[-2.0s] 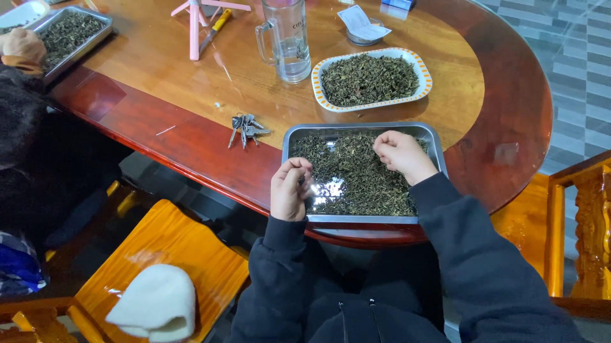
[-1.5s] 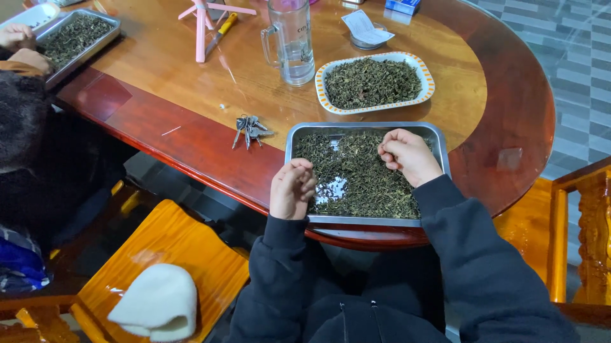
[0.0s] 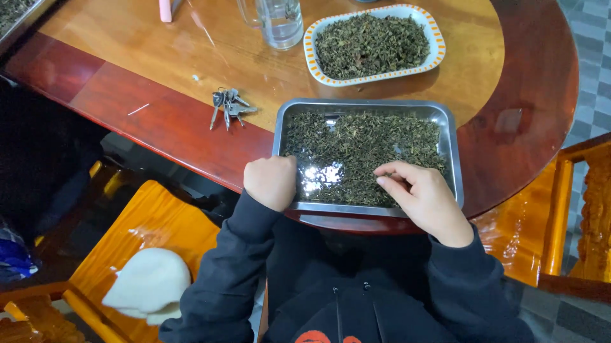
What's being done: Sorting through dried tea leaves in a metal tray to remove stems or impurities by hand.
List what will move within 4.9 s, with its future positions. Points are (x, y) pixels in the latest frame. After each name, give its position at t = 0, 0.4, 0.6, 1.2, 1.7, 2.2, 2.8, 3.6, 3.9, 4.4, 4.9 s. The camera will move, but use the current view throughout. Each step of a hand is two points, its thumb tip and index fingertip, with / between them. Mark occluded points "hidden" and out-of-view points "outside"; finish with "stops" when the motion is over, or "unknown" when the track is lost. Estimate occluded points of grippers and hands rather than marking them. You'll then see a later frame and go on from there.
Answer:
left hand: (286, 176)/(287, 173) (300, 154)/(302, 143) (294, 159)/(299, 143) (312, 173)/(303, 170) (308, 158)/(302, 158) (336, 168)/(333, 170) (345, 189)/(347, 185) (327, 161)/(332, 162) (345, 170)/(350, 171) (375, 194)/(379, 186) (339, 156)/(339, 151)
right hand: (384, 181)/(374, 175) (363, 205)/(360, 206) (366, 207)/(363, 210) (374, 208)/(369, 205) (381, 200)/(378, 197) (376, 211)/(374, 211) (364, 189)/(359, 189) (398, 182)/(405, 184) (416, 178)/(407, 179) (427, 176)/(414, 176) (431, 173)/(418, 172)

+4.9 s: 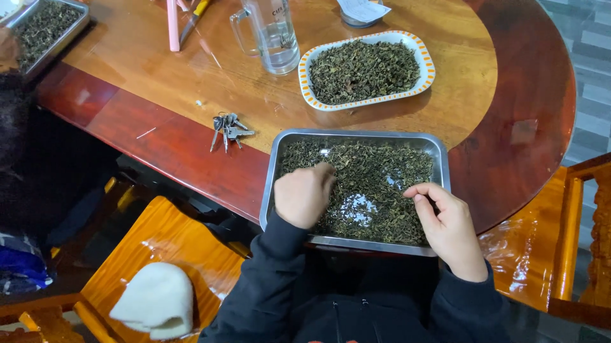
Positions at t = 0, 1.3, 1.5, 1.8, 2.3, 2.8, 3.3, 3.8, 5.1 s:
left hand: (330, 178)/(331, 174) (331, 193)/(319, 195) (325, 192)/(318, 191) (323, 193)/(318, 193) (368, 211)/(368, 208) (375, 211)/(377, 215) (351, 198)/(349, 198) (343, 193)/(345, 195) (343, 200)/(343, 202)
right hand: (419, 197)/(406, 195) (388, 187)/(387, 188) (365, 174)/(359, 173) (362, 185)/(360, 182) (387, 185)/(394, 186) (430, 183)/(415, 187) (417, 217)/(421, 226) (403, 179)/(398, 182) (385, 198)/(381, 193)

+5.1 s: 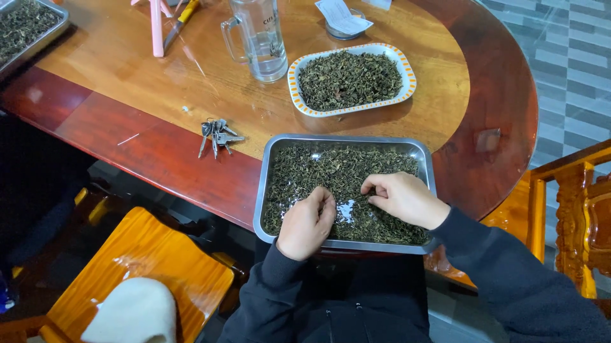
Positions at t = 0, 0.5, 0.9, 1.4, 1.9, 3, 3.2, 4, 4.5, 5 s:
left hand: (332, 204)/(333, 206) (331, 203)/(333, 204) (336, 205)/(338, 207) (332, 202)/(337, 206) (324, 197)/(333, 196) (363, 206)/(365, 209) (350, 197)/(346, 197) (342, 198)/(350, 196) (347, 208)/(342, 207) (348, 211)/(346, 202)
right hand: (371, 202)/(368, 197) (398, 183)/(393, 182) (412, 222)/(405, 231) (410, 192)/(400, 193) (388, 208)/(387, 206) (417, 188)/(411, 194) (412, 189)/(406, 187) (398, 185)/(401, 189) (416, 171)/(410, 171) (402, 171)/(395, 170)

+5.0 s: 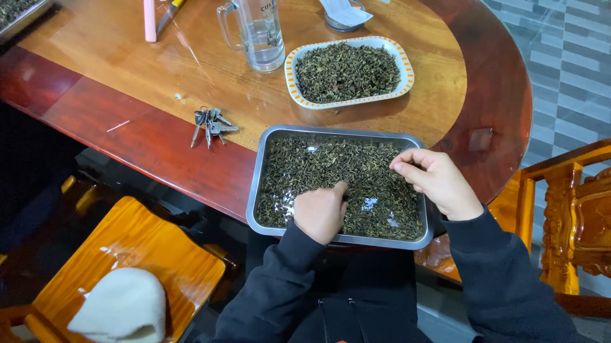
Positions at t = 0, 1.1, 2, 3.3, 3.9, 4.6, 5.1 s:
loose dried tea leaves: (344, 180) (342, 186) (339, 185) (332, 185) stops
left hand: (343, 205)/(342, 197) (323, 194)/(324, 195) (333, 208)/(330, 203) (297, 177)/(297, 188) (322, 223)/(321, 213) (310, 199)/(307, 199) (321, 206)/(321, 202)
right hand: (398, 167)/(392, 165) (385, 171)/(385, 181) (375, 184)/(369, 188) (349, 195)/(352, 196) (378, 180)/(371, 179) (337, 190)/(334, 183) (358, 172)/(352, 177)

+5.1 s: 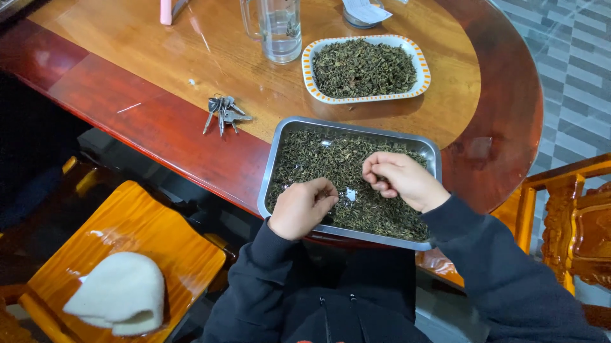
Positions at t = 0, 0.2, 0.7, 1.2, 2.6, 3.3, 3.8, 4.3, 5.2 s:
loose dried tea leaves: (348, 179) (354, 180) (357, 179) (353, 177) (356, 181) (363, 178) (358, 185) (354, 190) (339, 181)
left hand: (334, 201)/(334, 197) (357, 218)/(352, 221) (368, 210)/(363, 204) (356, 203)/(355, 198) (348, 206)/(352, 205) (361, 199)/(356, 198) (344, 183)/(345, 185) (318, 171)/(312, 172) (312, 174)/(310, 159)
right hand: (373, 169)/(366, 173) (398, 177)/(387, 184) (406, 195)/(398, 192) (395, 179)/(382, 163) (375, 193)/(374, 189) (398, 186)/(394, 185) (390, 190)/(387, 190) (367, 190)/(366, 184) (382, 182)/(382, 172)

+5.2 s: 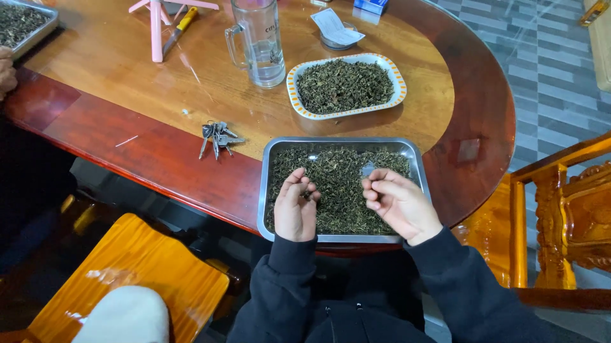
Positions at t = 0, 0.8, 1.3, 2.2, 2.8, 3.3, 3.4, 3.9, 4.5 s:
loose dried tea leaves: (342, 190) (342, 190) (333, 178) (338, 189) (336, 188) (332, 187) (331, 182) (338, 189) (339, 192)
left hand: (306, 184)/(302, 171) (392, 198)/(389, 181) (359, 203)/(354, 193) (410, 209)/(415, 184) (422, 226)/(409, 192) (383, 198)/(382, 197) (368, 196)/(370, 191) (328, 209)/(326, 192) (301, 195)/(311, 190)
right hand: (371, 185)/(370, 176) (358, 176)/(353, 173) (383, 57)/(391, 58) (429, 170)/(422, 161) (418, 181)/(413, 174) (411, 183)/(403, 178) (401, 186)/(393, 181) (377, 224)/(372, 202) (371, 209)/(365, 203)

